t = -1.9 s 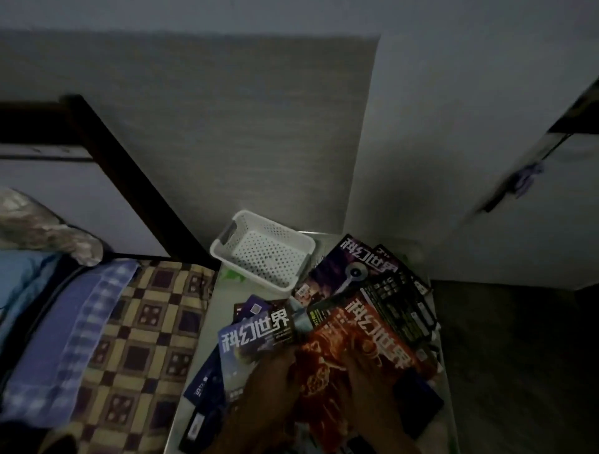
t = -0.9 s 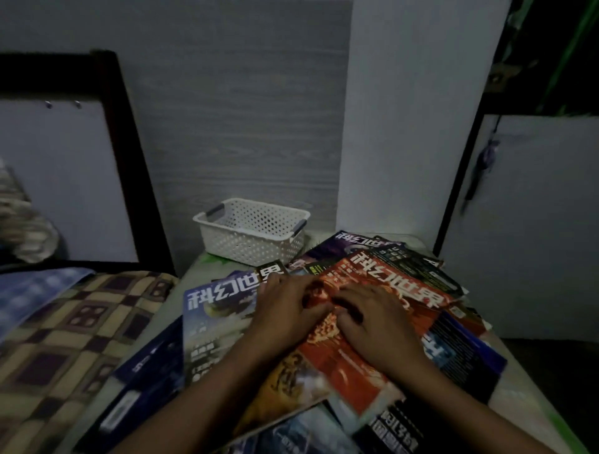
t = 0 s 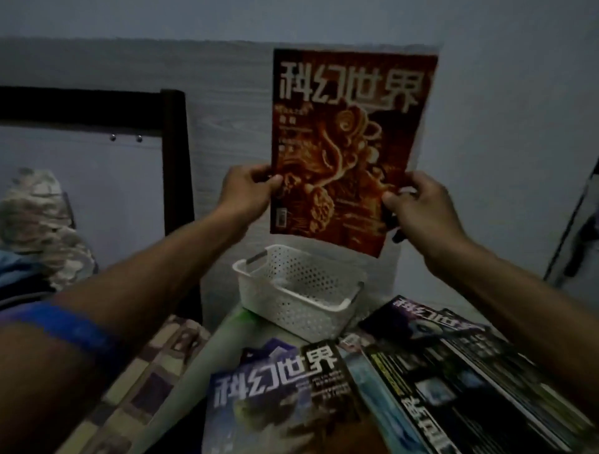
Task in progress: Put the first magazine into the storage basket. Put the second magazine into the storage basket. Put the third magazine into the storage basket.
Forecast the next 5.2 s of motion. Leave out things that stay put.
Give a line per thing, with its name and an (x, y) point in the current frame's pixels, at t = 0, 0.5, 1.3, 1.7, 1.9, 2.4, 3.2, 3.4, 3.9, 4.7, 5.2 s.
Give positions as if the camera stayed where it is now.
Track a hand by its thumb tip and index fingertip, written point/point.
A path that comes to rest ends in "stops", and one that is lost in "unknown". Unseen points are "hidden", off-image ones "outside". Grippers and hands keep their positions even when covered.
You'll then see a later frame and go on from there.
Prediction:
red-orange cover magazine: (342, 150) (318, 247) (325, 264) (325, 264) (325, 264) (325, 264) (325, 264) hidden hidden hidden hidden
blue and ochre desert cover magazine: (290, 417) (290, 417) outside (281, 390) (315, 297) (299, 194) (311, 248) (317, 254) (337, 286) stops
lavender magazine with dark tower cover: (477, 393) (477, 393) (477, 393) (477, 393) (477, 393) (477, 393) (477, 393) (477, 393) (462, 392) (510, 370) (384, 312)
left hand: (277, 174)/(282, 167) (278, 247)/(275, 239) (237, 432)/(223, 420) (210, 334)/(223, 292) (212, 281)/(226, 252) (229, 216)/(230, 197) (274, 245)/(272, 238) (274, 254)/(269, 240) (349, 392)/(337, 357) (434, 445)/(399, 311) (305, 264)/(308, 246)
right hand: (386, 193)/(380, 181) (349, 268)/(349, 267) outside (365, 394)/(378, 353) (390, 319)/(389, 293) (368, 214)/(369, 207) (342, 251)/(347, 249) (348, 264)/(356, 249) outside/(437, 381) outside (470, 357)/(464, 347)

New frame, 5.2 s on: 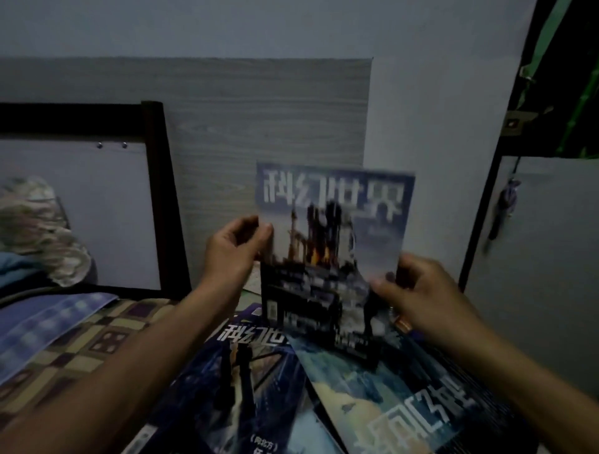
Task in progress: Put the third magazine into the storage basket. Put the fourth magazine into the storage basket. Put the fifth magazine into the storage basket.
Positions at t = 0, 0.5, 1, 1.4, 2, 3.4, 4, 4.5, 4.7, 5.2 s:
lavender magazine with dark tower cover: (328, 262) (306, 173) (282, 229) (286, 226) (290, 227) (290, 227) hidden hidden hidden hidden
teal mountain cover magazine: (393, 398) (393, 398) (393, 398) (393, 398) (370, 378) (291, 287) (283, 211) (292, 227) (326, 213) (326, 213)
navy magazine with gold beam cover: (239, 393) (239, 393) (239, 393) (239, 393) (239, 393) (239, 393) (239, 393) (239, 393) (239, 393) (244, 408)
left hand: (267, 230)/(269, 218) (254, 198)/(249, 190) (250, 240)/(246, 241) (256, 242)/(248, 232) (323, 322)/(310, 300) (240, 296)/(246, 280) (250, 220)/(245, 218) (259, 242)/(248, 230) (239, 282)/(239, 272) (223, 352)/(221, 352)
right hand: (369, 274)/(362, 266) (344, 186)/(343, 185) (311, 232)/(311, 231) (314, 239)/(315, 240) (396, 370)/(394, 342) (327, 296)/(320, 289) (311, 221)/(312, 219) (315, 240)/(324, 234) (307, 274)/(307, 271) (290, 371)/(317, 376)

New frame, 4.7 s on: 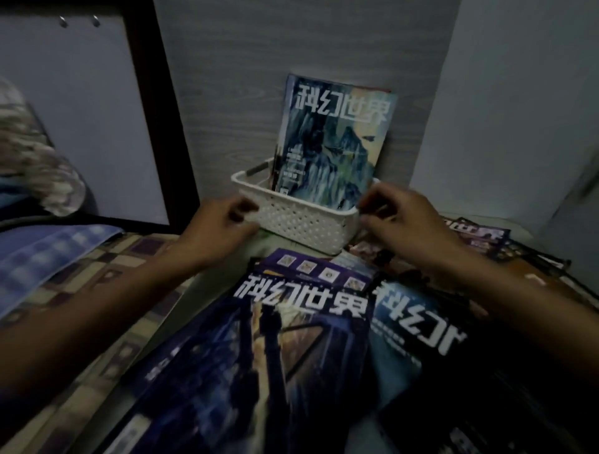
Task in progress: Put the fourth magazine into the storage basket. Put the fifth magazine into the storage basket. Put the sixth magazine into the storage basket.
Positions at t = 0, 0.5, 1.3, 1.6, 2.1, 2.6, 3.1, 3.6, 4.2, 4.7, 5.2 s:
navy magazine with gold beam cover: (271, 365) (265, 369) (315, 192) (335, 38) (319, 152) (323, 145) (323, 145) hidden hidden hidden hidden
black magazine with cyan glow cover: (407, 346) (407, 346) (407, 346) (407, 346) (407, 346) (407, 346) (354, 417) (387, 109) (311, 109) (318, 150) (327, 148)
left hand: (260, 222)/(260, 209) (240, 321)/(237, 320) (237, 231)/(236, 200) (246, 72)/(242, 53) (270, 163)/(266, 160) (286, 212)/(277, 195) (359, 389)/(331, 348) (264, 90)/(298, 62) (243, 142)/(238, 125) (273, 165)/(273, 159) (286, 184)/(281, 161)
right hand: (358, 215)/(358, 211) (342, 363)/(387, 376) (415, 206)/(419, 196) (404, 68)/(408, 53) (357, 163)/(360, 163) (363, 228)/(356, 213) (452, 419)/(493, 384) (437, 230)/(444, 203) (378, 158)/(382, 152) (355, 185)/(357, 185) (360, 180)/(357, 177)

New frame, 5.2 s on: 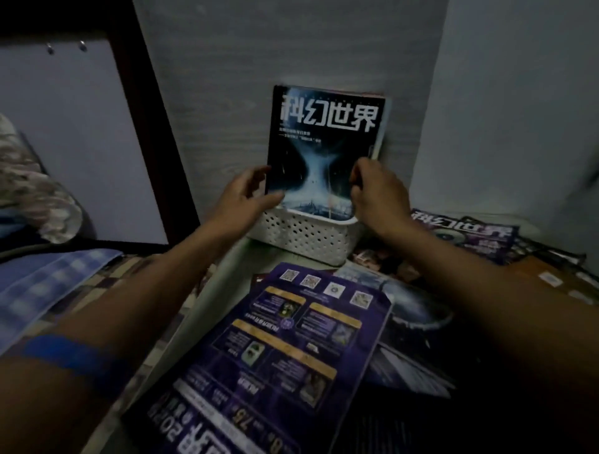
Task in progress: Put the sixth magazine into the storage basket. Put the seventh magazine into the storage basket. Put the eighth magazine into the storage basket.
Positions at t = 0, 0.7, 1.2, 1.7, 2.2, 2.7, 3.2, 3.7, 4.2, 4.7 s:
brown and red magazine with purple back: (276, 360) (267, 377) (302, 163) (370, 254) (325, 35) (312, 150) (349, 161) stops
light blue magazine with orange robot: (538, 449) (538, 449) (538, 449) (538, 449) (538, 449) (538, 449) (538, 449) (538, 449) outside outside
left hand: (283, 196)/(276, 173) outside/(338, 352) unknown
right hand: (359, 187)/(356, 184) (362, 373)/(319, 335) (405, 215)/(385, 201) (426, 254)/(417, 231) (374, 92)/(361, 80) (349, 174)/(348, 166) (368, 192)/(373, 189) (511, 361)/(486, 330) outside outside

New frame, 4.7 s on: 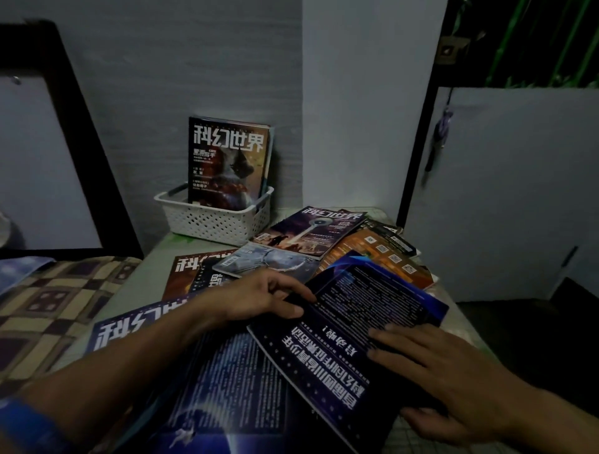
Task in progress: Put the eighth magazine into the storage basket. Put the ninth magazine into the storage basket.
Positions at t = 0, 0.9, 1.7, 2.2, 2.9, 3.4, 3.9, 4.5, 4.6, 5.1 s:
light blue magazine with orange robot: (351, 346) (276, 129) (222, 169) (208, 129) (222, 170) (220, 165) stops
dark magazine with armored mech cover: (234, 398) (234, 398) (234, 398) (234, 398) (234, 398) (234, 398) (252, 383) (248, 225) (227, 208) (210, 216)
left hand: (299, 312)/(314, 300) (194, 90)/(199, 85) (194, 219)/(191, 211) (179, 154)/(177, 154) (203, 191)/(194, 192) (240, 293)/(243, 278) (252, 336)/(265, 298) (212, 258)/(220, 240) (184, 214)/(192, 202) (158, 250)/(160, 231)
right hand: (396, 411)/(365, 350) (360, 93)/(338, 114) (286, 196)/(276, 180) (256, 150)/(246, 143) (258, 191)/(258, 185) (290, 274)/(289, 263) (301, 320)/(291, 289) (323, 165)/(294, 168) (311, 138)/(293, 146) (250, 245)/(244, 246)

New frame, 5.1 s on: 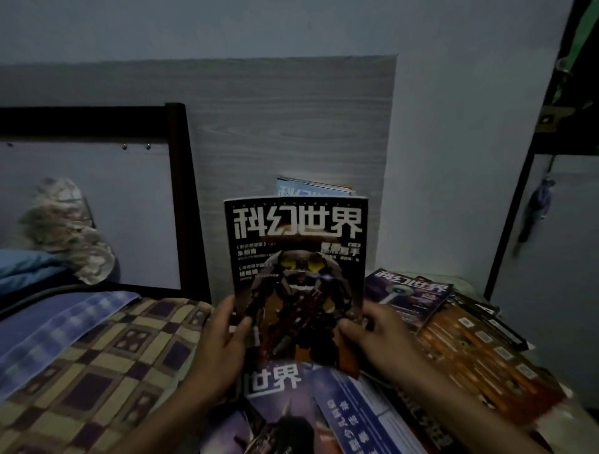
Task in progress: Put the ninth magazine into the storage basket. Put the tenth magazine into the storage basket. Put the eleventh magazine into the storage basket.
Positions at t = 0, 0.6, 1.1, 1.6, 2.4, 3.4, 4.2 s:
dark magazine with armored mech cover: (298, 281) (306, 199) (304, 229) (312, 230) (312, 230) (312, 230) hidden
purple magazine with space station cover: (402, 300) (402, 300) (402, 300) (387, 300) (406, 344) (310, 179) (310, 231)
left hand: (248, 312)/(251, 293) (264, 218)/(263, 207) (274, 241)/(266, 228) (333, 300)/(318, 285) (371, 342)/(366, 340) (267, 175)/(271, 171) (290, 259)/(287, 239)
right hand: (341, 320)/(336, 320) (336, 222)/(332, 217) (329, 250)/(336, 246) (407, 317)/(427, 324) (456, 355)/(458, 343) (342, 201)/(335, 197) (360, 267)/(362, 261)

